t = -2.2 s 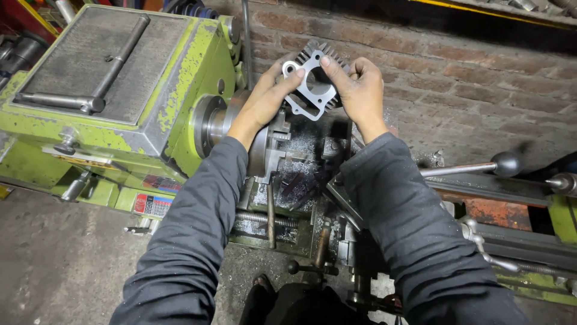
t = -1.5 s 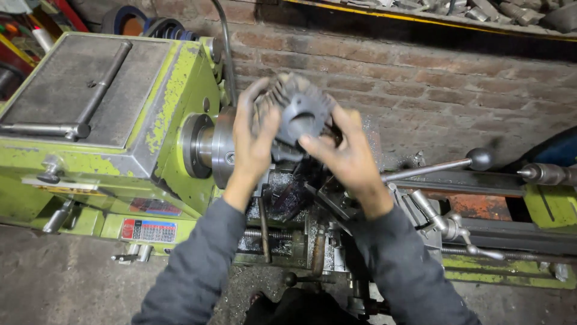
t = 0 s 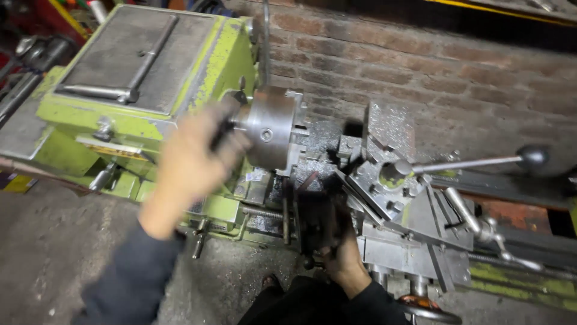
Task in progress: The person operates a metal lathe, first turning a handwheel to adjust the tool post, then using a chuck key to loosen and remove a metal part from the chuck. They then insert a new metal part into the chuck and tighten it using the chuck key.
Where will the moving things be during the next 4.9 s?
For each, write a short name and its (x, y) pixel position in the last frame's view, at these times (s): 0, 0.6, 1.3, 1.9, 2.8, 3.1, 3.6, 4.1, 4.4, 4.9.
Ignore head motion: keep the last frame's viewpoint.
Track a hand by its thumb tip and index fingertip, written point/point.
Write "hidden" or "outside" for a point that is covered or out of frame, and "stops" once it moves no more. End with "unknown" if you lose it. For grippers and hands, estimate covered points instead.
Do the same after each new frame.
finned metal engine cylinder block: (317, 221) (321, 223) (322, 221) (323, 222) (315, 197) (310, 194) (313, 184) (317, 179) (312, 180) (319, 178)
steel chuck key with long handle: (140, 74) (146, 47) (290, 104) (253, 64) (282, 76) (281, 57) (283, 64) (293, 64) (272, 51) (270, 58)
left hand: (242, 138)/(236, 108) (159, 56)/(131, 57) (272, 139)/(261, 134) (256, 117)/(241, 78) (339, 187)/(315, 118) (327, 26)/outside (326, 34)/(279, 7) (344, 49)/(312, 1) (286, 73)/(244, 44) (262, 106)/(263, 50)
right hand: (340, 206)/(321, 208) (340, 208)/(333, 202) (340, 204)/(329, 207) (340, 201)/(322, 210) (338, 189)/(315, 185) (317, 209)/(330, 179) (335, 182)/(324, 174) (337, 173)/(324, 167) (337, 183)/(329, 175) (343, 174)/(335, 165)

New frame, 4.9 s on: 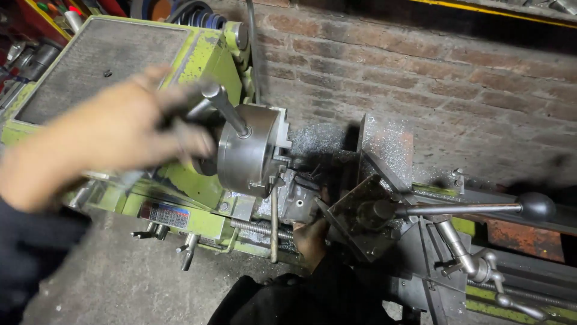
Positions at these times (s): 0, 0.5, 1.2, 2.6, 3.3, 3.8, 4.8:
finned metal engine cylinder block: (302, 200) (304, 199) (305, 195) (309, 171) (306, 168) stops
steel chuck key with long handle: (212, 99) (208, 122) (224, 91) (204, 110) (212, 85) (206, 88) (199, 112)
left hand: (205, 153)/(212, 83) (272, 179)/(265, 89) (252, 61)/outside (252, 197)/(251, 107) (210, 59)/(175, 9) (203, 98)/(188, 37) (244, 209)/(267, 114)
right hand: (327, 197)/(320, 186) (332, 198)/(326, 187) (329, 202)/(325, 188) (340, 177)/(324, 149) (327, 180)/(314, 183) (338, 191)/(325, 192) (336, 193)/(325, 189)

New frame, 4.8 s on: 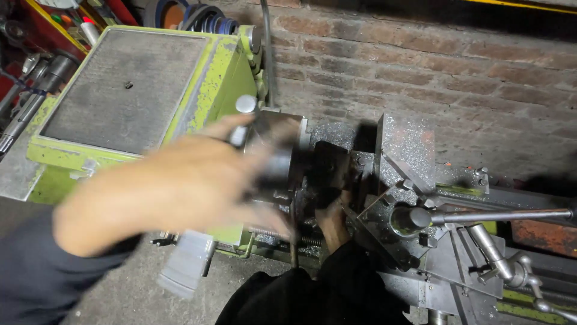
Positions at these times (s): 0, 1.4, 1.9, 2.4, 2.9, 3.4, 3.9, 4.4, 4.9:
finned metal engine cylinder block: (326, 172) (330, 172) (332, 172) (334, 172) (333, 177) (338, 167) stops
steel chuck key with long handle: (239, 134) (255, 123) (248, 113) (247, 113) (335, 145) (253, 97) (247, 129) (331, 86) (235, 108)
left hand: (291, 235)/(304, 131) (308, 118)/(284, 19) (261, 99)/(228, 31) (271, 158)/(265, 79) (307, 161)/(366, 104) (268, 72)/(240, 13) (279, 299)/(319, 171) (351, 144)/(363, 60) (224, 173)/(212, 82)
right hand: (355, 199)/(344, 195) (340, 184)/(330, 179) (335, 183)/(334, 176) (351, 182)/(337, 177) (313, 163)/(325, 160) (340, 182)/(336, 180) (340, 201)/(330, 205) (351, 180)/(331, 184) (357, 177)/(337, 177)

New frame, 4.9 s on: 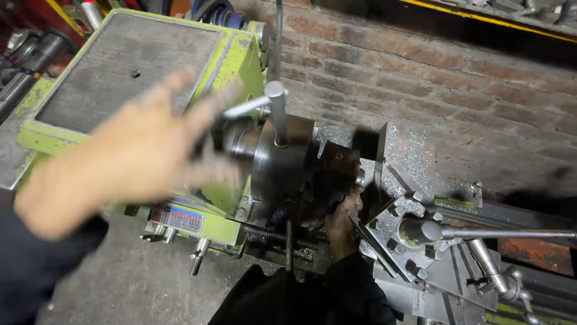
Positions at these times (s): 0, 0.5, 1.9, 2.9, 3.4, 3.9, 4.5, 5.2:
steel chuck key with long handle: (257, 103) (285, 90) (244, 163) (261, 161) (258, 162) (258, 162) (283, 168) (251, 116)
left hand: (241, 169)/(234, 74) (348, 68)/(329, 26) (279, 134)/(282, 70) (231, 156)/(283, 116) (282, 133)/(278, 86) (286, 133)/(280, 101) (312, 112)/(303, 97) (263, 144)/(270, 113)
right hand: (355, 181)/(336, 179) (349, 182)/(332, 185) (358, 182)/(342, 173) (334, 197)/(321, 196) (533, 278)/(530, 299) (397, 151)/(385, 130) (367, 172)/(347, 141) (371, 176)/(345, 143)

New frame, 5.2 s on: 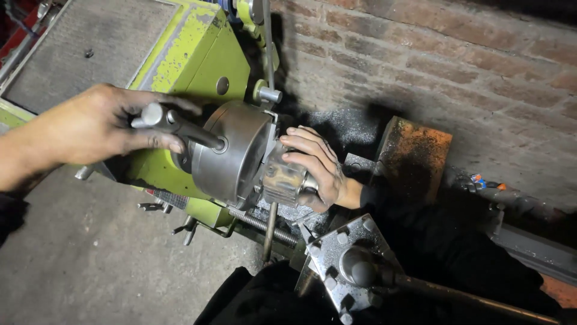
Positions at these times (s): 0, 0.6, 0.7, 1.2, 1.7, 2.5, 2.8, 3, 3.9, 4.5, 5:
finned metal engine cylinder block: (287, 175) (285, 177) (283, 177) (286, 175) (286, 172) (287, 174) (287, 173) (285, 174) (266, 193) (276, 188) (295, 175)
steel chuck key with long handle: (162, 119) (161, 125) (161, 125) (163, 124) (140, 174) (180, 196) (218, 194) (225, 199) (199, 280) (209, 286) (216, 276)
round steel lathe chuck: (232, 153) (232, 153) (232, 153) (232, 153) (232, 153) (232, 153) (232, 153) (232, 153) (226, 163) (233, 160) (254, 147)
left hand: (173, 153)/(196, 114) (181, 147)/(196, 119) (182, 146)/(196, 121) (184, 145)/(192, 133) (178, 134)/(198, 120) (205, 149)/(215, 146) (208, 128)/(193, 127) (212, 137)/(194, 124) (158, 226)/(183, 204) (168, 246)/(158, 263) (210, 250)/(199, 260)
right hand: (303, 203)/(286, 156) (298, 209)/(277, 165) (299, 207)/(277, 164) (303, 204)/(284, 153) (306, 189)/(292, 134) (306, 185)/(292, 136) (304, 185)/(292, 135) (300, 188)/(290, 136) (447, 198)/(472, 154) outside (246, 309)/(256, 315)

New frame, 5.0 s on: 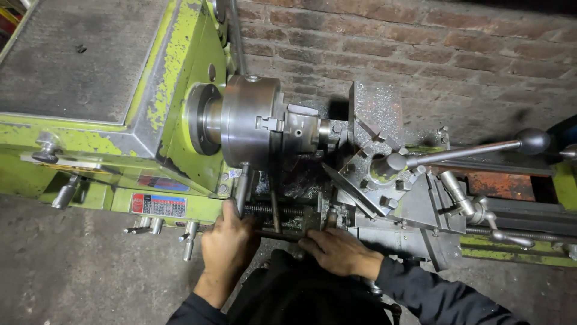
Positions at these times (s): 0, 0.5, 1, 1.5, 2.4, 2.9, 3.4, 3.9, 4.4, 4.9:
steel chuck key with long handle: (261, 232) (263, 230) (254, 213) (281, 227) (401, 35) (363, 63) (339, 94) (338, 92) (336, 91) (345, 75)
left hand: (246, 214)/(238, 226) (256, 225)/(253, 216) (258, 138)/(239, 103) (277, 92)/(265, 80) (256, 111)/(238, 87) (288, 109)/(265, 80) (279, 154)/(267, 89) (282, 153)/(268, 89) (292, 103)/(262, 81) (273, 113)/(264, 87)
right hand: (301, 243)/(308, 252) (298, 249)/(314, 240) (232, 223)/(246, 237) (275, 242)/(276, 265) (386, 34)/(388, 44) (350, 68)/(356, 79) (329, 105)/(333, 107) (327, 103)/(332, 107) (323, 104)/(329, 108) (331, 84)/(336, 94)

